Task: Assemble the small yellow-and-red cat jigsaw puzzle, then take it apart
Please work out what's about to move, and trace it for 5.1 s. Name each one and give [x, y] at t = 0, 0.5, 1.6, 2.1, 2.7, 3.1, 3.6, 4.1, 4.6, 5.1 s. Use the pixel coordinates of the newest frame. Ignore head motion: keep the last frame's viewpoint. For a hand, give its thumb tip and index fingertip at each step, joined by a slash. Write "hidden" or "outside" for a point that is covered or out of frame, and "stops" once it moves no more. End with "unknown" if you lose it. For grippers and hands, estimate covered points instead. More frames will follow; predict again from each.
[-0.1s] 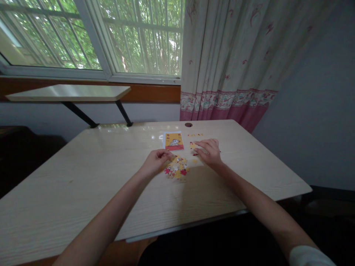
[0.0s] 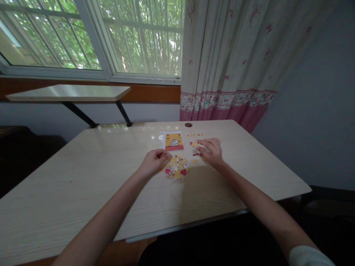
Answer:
small yellow puzzle piece: [195, 146] [197, 145] [209, 157] hidden hidden hidden hidden hidden hidden hidden
yellow puzzle edge piece: hidden hidden hidden hidden hidden hidden hidden [173, 158] [180, 161] [198, 147]
right hand: [197, 147]/[196, 143] [199, 147]/[198, 142] [212, 161]/[209, 156] [204, 171]/[198, 163] [205, 166]/[201, 160] [207, 165]/[202, 162] [205, 168]/[199, 163] [204, 165]/[198, 161] [183, 164]/[181, 159] [200, 149]/[198, 145]

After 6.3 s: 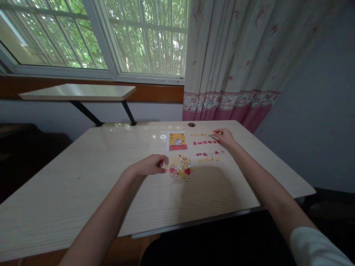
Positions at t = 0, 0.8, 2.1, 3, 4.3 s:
small yellow puzzle piece: [166, 168] [164, 168] [197, 146] [203, 142] hidden
left hand: [165, 171]/[165, 168] [164, 171]/[160, 169] [174, 156]/[173, 159] [171, 160]/[173, 159] [181, 159]/[179, 157]
right hand: [213, 134]/[213, 132] [211, 135]/[210, 133] [200, 147]/[199, 145] [206, 144]/[205, 142] [198, 159]/[195, 154]

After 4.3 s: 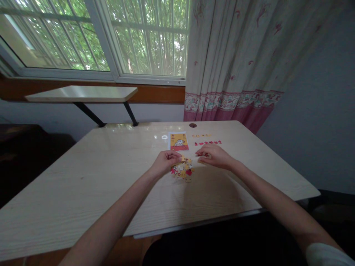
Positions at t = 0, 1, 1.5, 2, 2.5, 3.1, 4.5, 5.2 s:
yellow puzzle edge piece: [183, 159] [199, 145] [205, 141] [215, 135] stops
small yellow puzzle piece: hidden hidden hidden hidden hidden hidden [186, 159] [205, 143]
left hand: [183, 160]/[181, 158] [174, 154]/[175, 151] [172, 160]/[174, 160] [171, 162]/[173, 163] [171, 163]/[173, 165] [180, 165]/[180, 165] [182, 162]/[183, 159] [170, 161]/[170, 161]
right hand: [199, 159]/[196, 155] [204, 147]/[202, 143] [208, 144]/[206, 140] [216, 135]/[217, 134] [217, 136]/[217, 135] [188, 159]/[188, 159] [187, 162]/[186, 157] [205, 145]/[204, 141]

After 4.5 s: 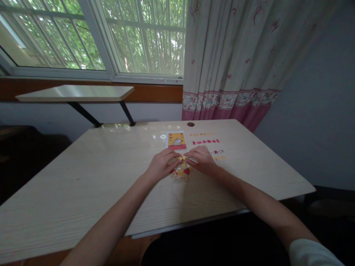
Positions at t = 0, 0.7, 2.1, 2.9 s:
small yellow puzzle piece: [184, 158] [202, 142] [229, 157] [228, 156]
left hand: [179, 161]/[180, 158] [167, 160]/[168, 160] [167, 166]/[171, 167] [177, 158]/[176, 157]
right hand: [185, 161]/[184, 156] [203, 143]/[202, 140] [233, 158]/[230, 156] [181, 160]/[179, 154]

